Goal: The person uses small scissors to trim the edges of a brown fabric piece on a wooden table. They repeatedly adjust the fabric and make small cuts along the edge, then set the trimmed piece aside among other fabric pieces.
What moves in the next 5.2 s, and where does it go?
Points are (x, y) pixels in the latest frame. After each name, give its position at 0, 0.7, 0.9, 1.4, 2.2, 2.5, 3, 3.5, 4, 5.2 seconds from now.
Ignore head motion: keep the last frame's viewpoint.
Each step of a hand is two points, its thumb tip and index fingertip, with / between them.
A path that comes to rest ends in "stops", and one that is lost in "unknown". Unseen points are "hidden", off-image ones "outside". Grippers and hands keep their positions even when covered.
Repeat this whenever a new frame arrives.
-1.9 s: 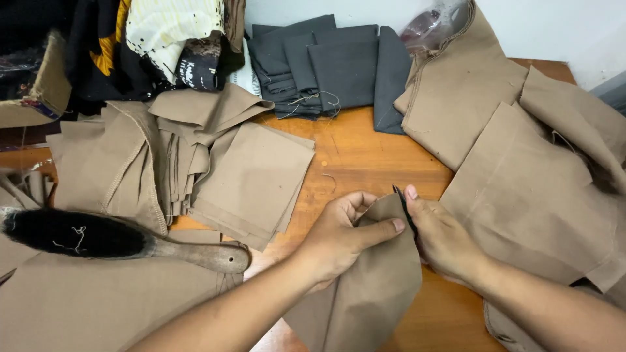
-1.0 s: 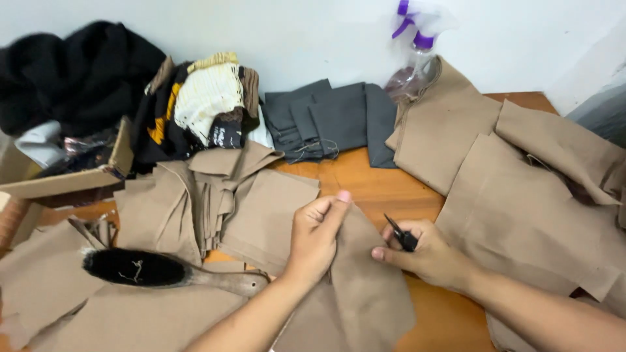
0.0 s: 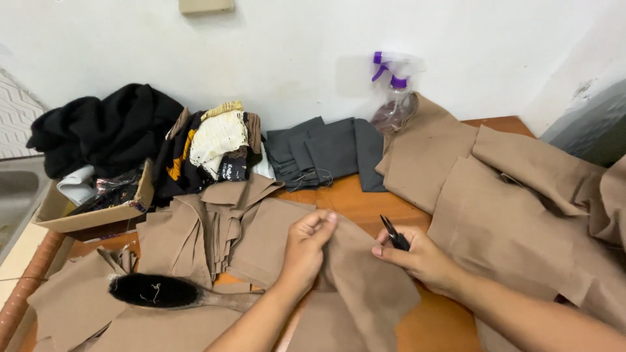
small black thread snips: (395, 235) (417, 216) (420, 213) (422, 213) (422, 210) (427, 206) (425, 216) (439, 212) (461, 194) (430, 267)
brown fabric piece: (357, 291) (343, 278) (344, 274) (346, 271) (352, 270) (354, 268) (361, 297) (381, 271) (362, 228) (348, 264)
left hand: (335, 217)/(341, 223) (295, 205)/(304, 210) (289, 206)/(297, 218) (325, 219)/(312, 202) (313, 212)/(318, 209) (321, 216)/(325, 210) (359, 253)/(367, 236) (346, 252)/(347, 240) (310, 211)/(309, 207) (309, 210)/(303, 206)
right hand: (371, 249)/(383, 254) (391, 224)/(394, 223) (394, 218)/(396, 219) (397, 216)/(398, 216) (399, 210)/(398, 208) (406, 206)/(405, 206) (409, 209)/(409, 222) (406, 211)/(429, 227) (427, 188)/(446, 200) (415, 319)/(432, 282)

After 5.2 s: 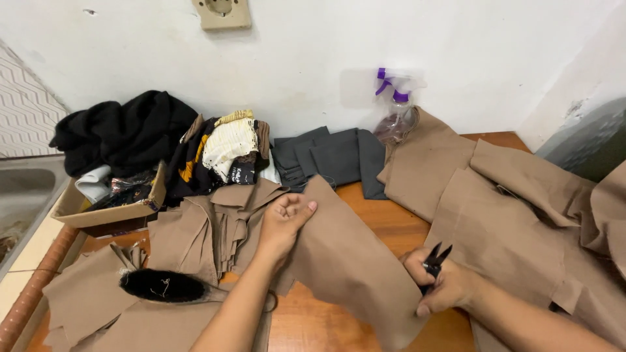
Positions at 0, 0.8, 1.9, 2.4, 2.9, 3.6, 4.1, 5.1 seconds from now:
small black thread snips: (433, 263) (400, 268) (392, 263) (396, 255) (399, 244) (416, 240) (412, 242) (398, 253)
brown fabric piece: (352, 259) (329, 264) (329, 268) (336, 266) (346, 284) (346, 267) (348, 291) (332, 284)
left hand: (314, 205)/(309, 201) (305, 215)/(310, 211) (317, 216)/(324, 215) (344, 256)/(331, 221) (346, 287)/(349, 245) (325, 223)/(302, 190) (364, 268)/(362, 258) (348, 245)/(348, 246)
right hand: (418, 313)/(435, 278) (391, 300)/(403, 276) (382, 294)/(397, 272) (385, 287)/(393, 268) (371, 269)/(398, 257) (382, 263)/(414, 258) (383, 268)/(411, 260) (368, 284)/(396, 272)

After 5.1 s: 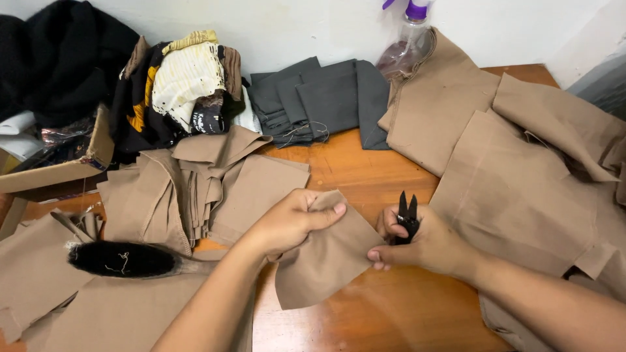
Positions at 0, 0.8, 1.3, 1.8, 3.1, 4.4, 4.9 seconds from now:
small black thread snips: (406, 219) (408, 215) (413, 210) (394, 244) (392, 236) stops
brown fabric piece: (325, 254) (330, 244) (333, 228) (333, 218) (333, 221) (340, 225) (341, 228)
left hand: (344, 208)/(344, 209) (362, 247)/(365, 228) (363, 242)/(363, 218) (363, 221)/(349, 206) (364, 215)/(343, 212) (372, 232)/(367, 211) (373, 231)/(367, 207)
right hand: (368, 254)/(403, 242) (370, 248)/(406, 234) (374, 241)/(409, 228) (386, 213)/(389, 253) (386, 208)/(396, 249) stops

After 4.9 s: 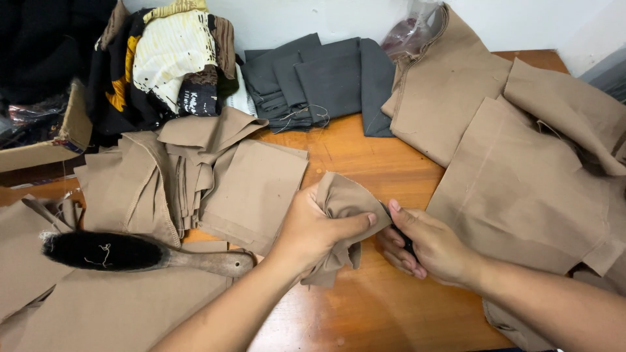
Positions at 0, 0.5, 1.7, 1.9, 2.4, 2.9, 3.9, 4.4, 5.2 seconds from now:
small black thread snips: (400, 232) (399, 231) (431, 180) (408, 218) (401, 226) stops
left hand: (377, 225)/(370, 199) (374, 223)/(370, 200) (373, 224)/(365, 203) (369, 215)/(361, 198) (367, 212)/(361, 196) (372, 217)/(362, 199) stops
right hand: (393, 196)/(402, 244) (393, 195)/(402, 246) (414, 175)/(399, 187) (412, 185)/(386, 214) (393, 204)/(386, 231) (394, 205)/(372, 227) (391, 206)/(375, 229) (390, 205)/(371, 231) (389, 205)/(363, 228)

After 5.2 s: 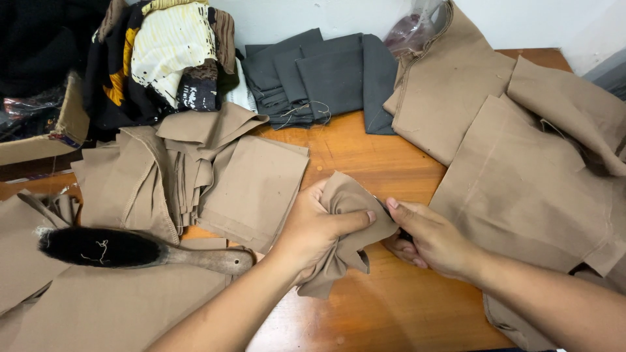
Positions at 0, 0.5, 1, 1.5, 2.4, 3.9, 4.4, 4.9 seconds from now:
brown fabric piece: (347, 228) (348, 228) (348, 231) (348, 229) (326, 238) (332, 237) (338, 242) (344, 243)
left hand: (376, 215)/(362, 201) (376, 217)/(364, 201) (377, 214)/(362, 200) (376, 214)/(362, 199) (345, 198)/(327, 188) (347, 188)/(342, 204) (380, 227)/(363, 206) (365, 230)/(348, 212)
right hand: (391, 203)/(364, 226) (393, 201)/(373, 223) (390, 204)/(362, 216) (399, 192)/(381, 220) (379, 249)/(396, 255) (375, 244)/(390, 250) (382, 237)/(384, 246) (390, 211)/(383, 247)

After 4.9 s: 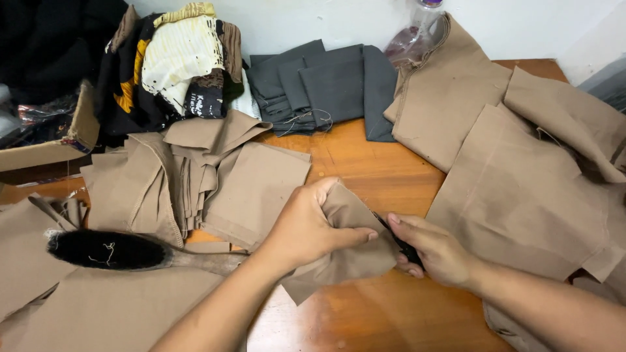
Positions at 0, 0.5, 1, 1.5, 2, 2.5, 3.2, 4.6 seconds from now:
left hand: (365, 234)/(349, 216) (367, 234)/(345, 215) (370, 234)/(344, 213) (373, 235)/(344, 216) (375, 234)/(346, 215) (377, 236)/(348, 216) (375, 235)/(349, 217) (371, 228)/(350, 214)

